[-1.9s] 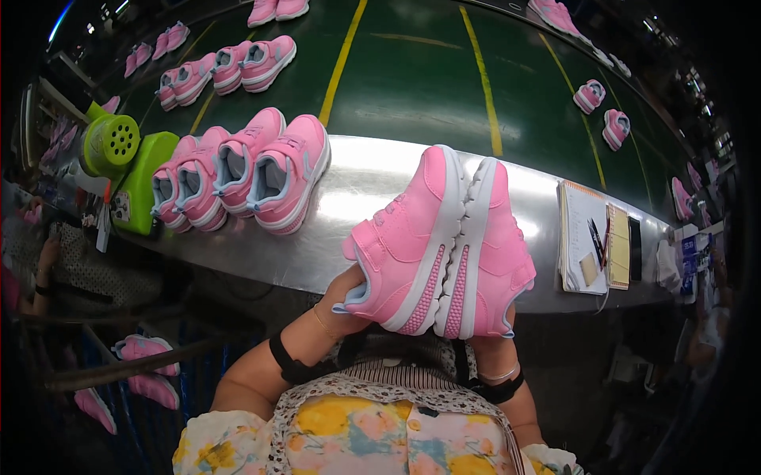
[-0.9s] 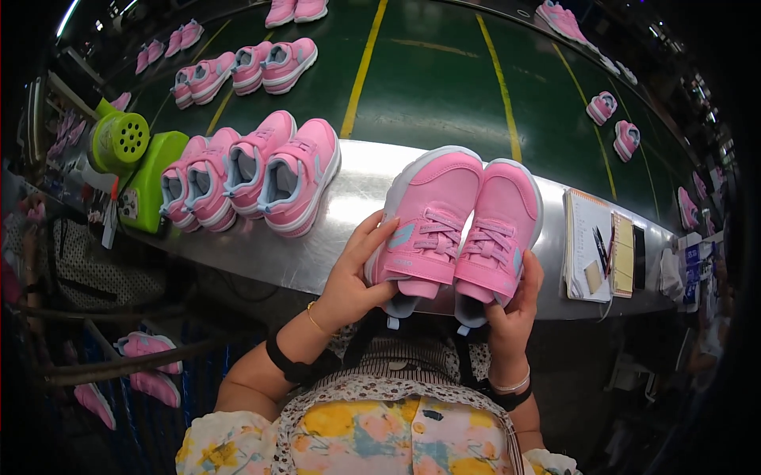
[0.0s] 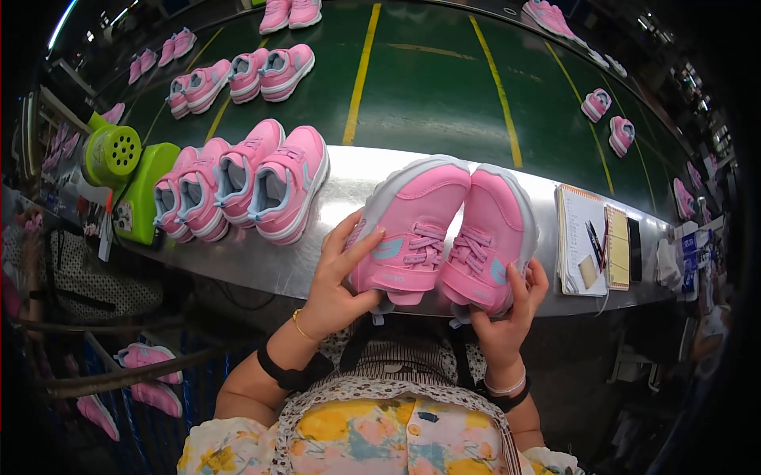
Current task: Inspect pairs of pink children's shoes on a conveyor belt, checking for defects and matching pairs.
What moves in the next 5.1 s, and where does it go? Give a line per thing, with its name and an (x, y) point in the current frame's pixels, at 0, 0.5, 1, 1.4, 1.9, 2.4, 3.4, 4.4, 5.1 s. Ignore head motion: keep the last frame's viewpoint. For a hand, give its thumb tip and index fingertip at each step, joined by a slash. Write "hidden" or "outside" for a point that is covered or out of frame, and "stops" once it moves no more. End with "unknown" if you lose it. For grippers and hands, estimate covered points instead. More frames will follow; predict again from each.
pink sneaker, left foot: (410, 234) (395, 228) (398, 198) (398, 198) (398, 198) (398, 198) (398, 198) (377, 236) (377, 236)
pink sneaker, right foot: (490, 243) (488, 245) (446, 281) (434, 272) (425, 272) (421, 282) (424, 271) (460, 243) (458, 241)
beige rubber eraser block: (587, 271) (587, 271) (588, 267) (585, 247) (425, 190) (379, 167) (512, 242) (524, 244) (524, 244)
left hand: (375, 291)/(385, 234) (383, 287)/(388, 232) (429, 266)/(421, 215) (429, 265)/(429, 219) (431, 277)/(436, 228) (426, 271)/(435, 231) (426, 268)/(428, 227) (361, 211)/(360, 205) (365, 211)/(360, 206)
right hand: (478, 304)/(508, 264) (484, 306)/(509, 269) (582, 272)/(595, 257) (579, 254)/(586, 248) (432, 242)/(444, 221) (408, 237)/(415, 215) (512, 265)/(530, 229) (503, 249)/(494, 241) (485, 243)/(484, 225)

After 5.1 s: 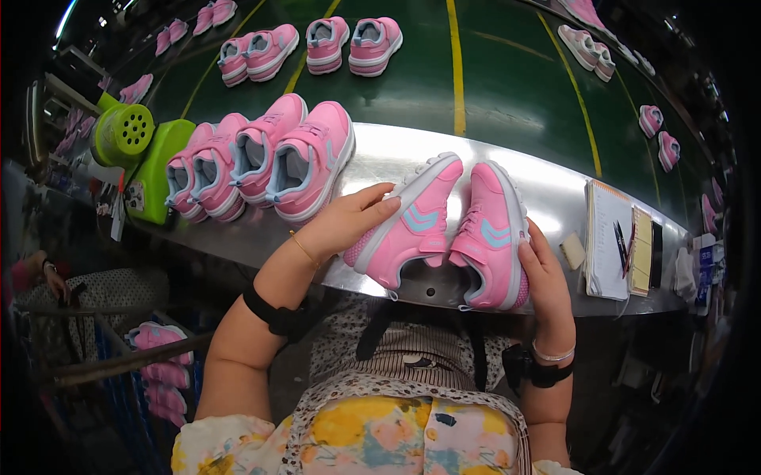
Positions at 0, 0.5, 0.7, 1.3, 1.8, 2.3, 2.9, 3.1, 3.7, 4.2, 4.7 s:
pink sneaker, left foot: (407, 226) (416, 197) (433, 187) (442, 190) (448, 192) (431, 195) (434, 206) (382, 229) (275, 230) (397, 223) (406, 257)
pink sneaker, right foot: (492, 237) (516, 226) (510, 216) (507, 212) (510, 211) (539, 214) (548, 215) stops
pink sneaker, right foot: (310, 162) (310, 162) (310, 162) (310, 162) (310, 162) (310, 162) (310, 162) (310, 162) (369, 170) (466, 228) (481, 270)
left hand: (395, 198)/(390, 191) (382, 172)/(414, 173) (394, 179)/(433, 179) (407, 182)/(447, 181) (412, 180)/(451, 183) (387, 182)/(431, 178) (388, 186)/(435, 192) (323, 215)/(386, 218) (242, 234)/(290, 216) (344, 226)/(405, 209) (356, 249)/(402, 230)
right hand: (521, 242)/(519, 221) (541, 229)/(518, 215) (535, 224)/(504, 211) (536, 215)/(508, 200) (535, 216)/(507, 202) (563, 226)/(545, 212) (505, 250)/(532, 191) (443, 217)/(444, 170) (392, 191)/(383, 167) (470, 287)/(495, 212) (518, 271)/(450, 252)

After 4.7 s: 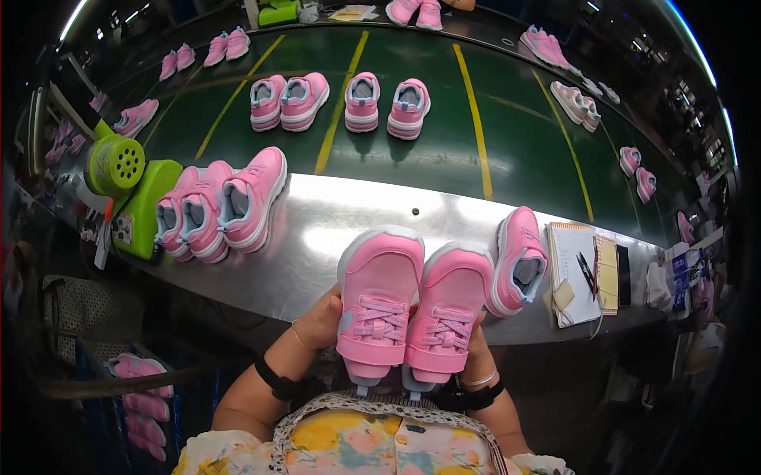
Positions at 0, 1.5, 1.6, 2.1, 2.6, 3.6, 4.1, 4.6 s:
pink sneaker, left foot: (378, 305) (249, 304) (224, 312) (189, 319) (339, 290) (375, 295) (378, 299) (378, 304)
pink sneaker, right foot: (448, 313) (307, 187) stops
pink sneaker, right foot: (207, 213) (207, 213) (207, 213) (212, 231) (401, 282) (446, 302) (447, 306) (447, 309)
left hand: (331, 297)/(374, 280) (207, 312)/(267, 288) (186, 320)/(241, 294) (164, 326)/(205, 300) (299, 280)/(342, 279) (332, 275)/(391, 282) (332, 279)/(387, 288) (332, 279)/(384, 287)
right hand: (484, 312)/(419, 298) (341, 198)/(346, 172) (282, 207)/(271, 176) (230, 268)/(232, 243) (423, 346)/(420, 327) (485, 309)/(416, 295) unknown

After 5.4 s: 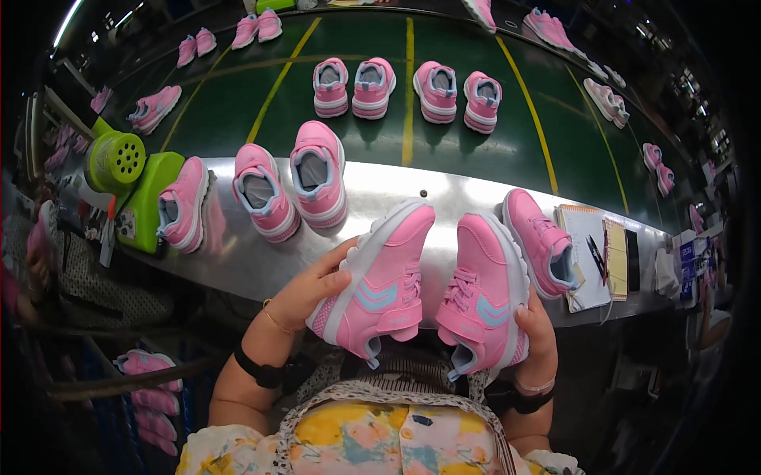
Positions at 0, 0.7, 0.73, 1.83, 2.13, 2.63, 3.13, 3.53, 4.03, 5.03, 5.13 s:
pink sneaker, left foot: (378, 283) (382, 289) (382, 289) (365, 301) (364, 301) (381, 273) (360, 195) (351, 187) (359, 192) stops
pink sneaker, right foot: (485, 293) (477, 298) (477, 298) (485, 308) (492, 308) (483, 283) (540, 241) (541, 228) (533, 227) stops
left hand: (349, 274)/(365, 241) (360, 281)/(376, 248) (360, 281)/(375, 248) (355, 298)/(371, 257) (356, 290)/(373, 253) (369, 253)/(386, 230) (325, 208)/(345, 181) (342, 226)/(342, 189) (346, 227)/(349, 189) stops
right hand: (523, 309)/(497, 264) (510, 310)/(486, 269) (510, 310)/(485, 269) (508, 330)/(496, 275) (517, 325)/(500, 273) (518, 287)/(493, 252) (569, 260)/(543, 229) (561, 270)/(556, 235) (553, 267)/(547, 235) (547, 274)/(547, 236) (546, 274)/(547, 237)

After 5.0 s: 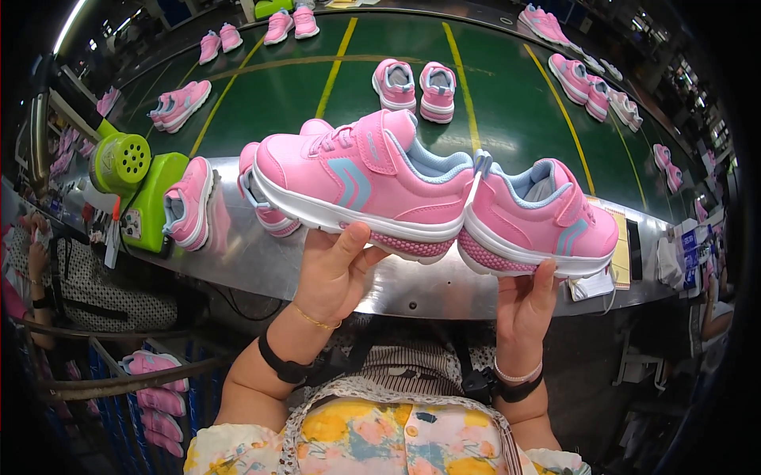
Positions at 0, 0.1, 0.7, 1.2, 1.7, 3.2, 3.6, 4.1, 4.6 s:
pink sneaker, left foot: (364, 184) (364, 184) (362, 184) (368, 187) (396, 225) (76, 234) (75, 219) (243, 236) (391, 228)
pink sneaker, right foot: (537, 220) (537, 219) (540, 224) (534, 223) (447, 231) (462, 228) (462, 228) (436, 226) (427, 219)
left hand: (355, 218)/(357, 184) (355, 219)/(357, 184) (355, 224)/(353, 185) (359, 222)/(358, 186) (370, 243)/(373, 216) (63, 243)/(73, 234) (61, 226)/(66, 225) (225, 258)/(249, 230) (380, 241)/(367, 212)
right hand: (552, 263)/(551, 226) (551, 263)/(551, 227) (548, 271)/(548, 231) (546, 263)/(542, 229) (478, 251)/(477, 236) (493, 241)/(497, 233) (492, 241)/(491, 228) (467, 240)/(475, 222) (545, 266)/(558, 243)

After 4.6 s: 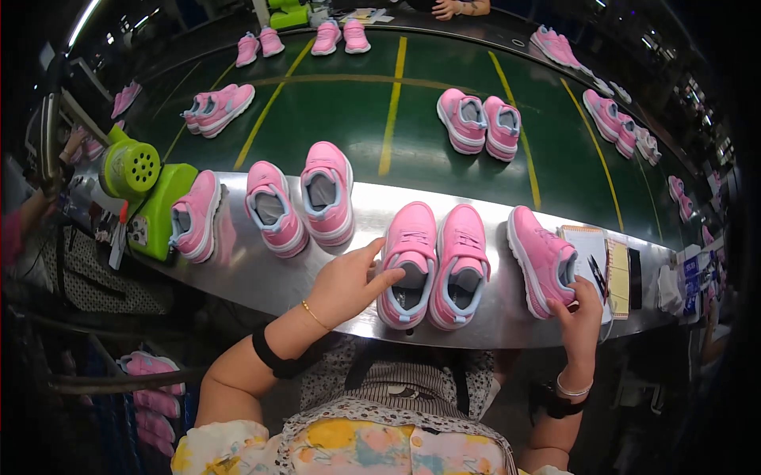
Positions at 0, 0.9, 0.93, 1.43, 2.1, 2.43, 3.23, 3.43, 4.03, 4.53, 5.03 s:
pink sneaker, left foot: (407, 264) (393, 261) (393, 261) (393, 261) (410, 257) (397, 257) (397, 257) (397, 257) (397, 257) (397, 257) (387, 256)
pink sneaker, right foot: (542, 261) (284, 223) stops
pink sneaker, right foot: (459, 266) (459, 266) (459, 266) (459, 266) (458, 267) (444, 269) (444, 269) (444, 269) (444, 269) (444, 269) (439, 264)
red pen: (596, 280) (596, 280) (596, 280) (596, 280) (596, 280) (598, 267) (602, 239) (597, 243) (590, 239) (583, 265) (551, 249)
left hand: (395, 277)/(383, 245) (312, 278)/(307, 250) (337, 286)/(331, 251) (375, 241)/(385, 219) (395, 226)/(421, 230) (320, 256)/(329, 250) (311, 272)/(315, 270) (310, 273)/(314, 271) (312, 273)/(315, 271) (335, 275)/(334, 270) (357, 300)/(361, 283)
right hand: (552, 306)/(567, 284) (423, 235)/(420, 196) (454, 230)/(458, 192) (494, 255)/(485, 230) (506, 233)/(463, 228) (583, 255)/(584, 243) (599, 225)/(579, 224) (573, 225)/(568, 232) (561, 230)/(564, 239) (582, 254)/(581, 246) (442, 333)/(435, 299)

